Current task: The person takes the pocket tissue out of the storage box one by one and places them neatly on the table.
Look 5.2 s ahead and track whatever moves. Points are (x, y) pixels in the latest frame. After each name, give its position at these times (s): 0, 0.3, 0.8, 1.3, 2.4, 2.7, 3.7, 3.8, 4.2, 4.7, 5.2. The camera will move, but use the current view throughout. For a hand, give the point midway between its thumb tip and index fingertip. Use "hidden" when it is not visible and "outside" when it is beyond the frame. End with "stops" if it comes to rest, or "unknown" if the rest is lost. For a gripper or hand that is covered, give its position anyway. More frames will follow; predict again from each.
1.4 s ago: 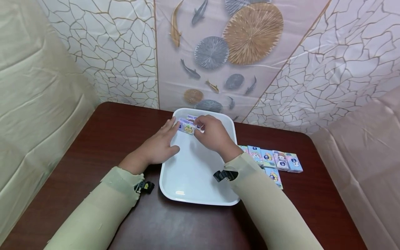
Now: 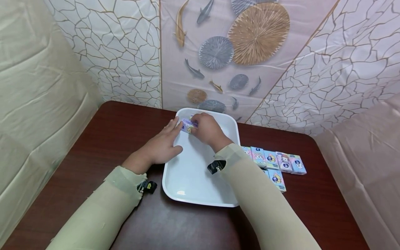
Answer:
purple tissue pack with yellow cartoon: (188, 126) (189, 127) (190, 128) (194, 135) (230, 140) (245, 147) (292, 170) (293, 172) (293, 177) (293, 179) (291, 180)
right hand: (196, 125) (197, 128) (195, 127) (198, 134) (238, 133) (253, 139) (303, 166) (304, 167) (303, 175) (303, 176) (300, 178)

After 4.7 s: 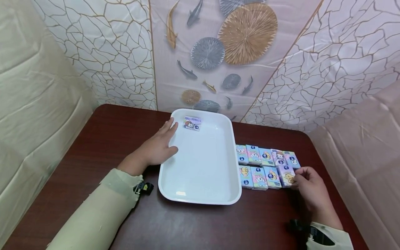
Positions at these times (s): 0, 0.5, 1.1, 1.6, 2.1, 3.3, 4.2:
right hand: (297, 173) (294, 174) (293, 174) (293, 174) (299, 166) (219, 132) (192, 122)

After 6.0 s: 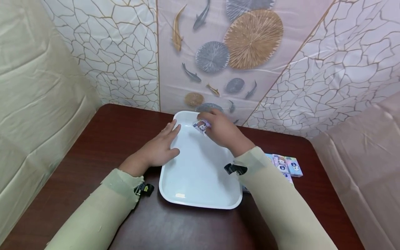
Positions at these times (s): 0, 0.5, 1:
purple tissue pack with brown and white cartoon: (202, 126) (225, 131) (266, 154)
right hand: (206, 123) (233, 126) (273, 148)

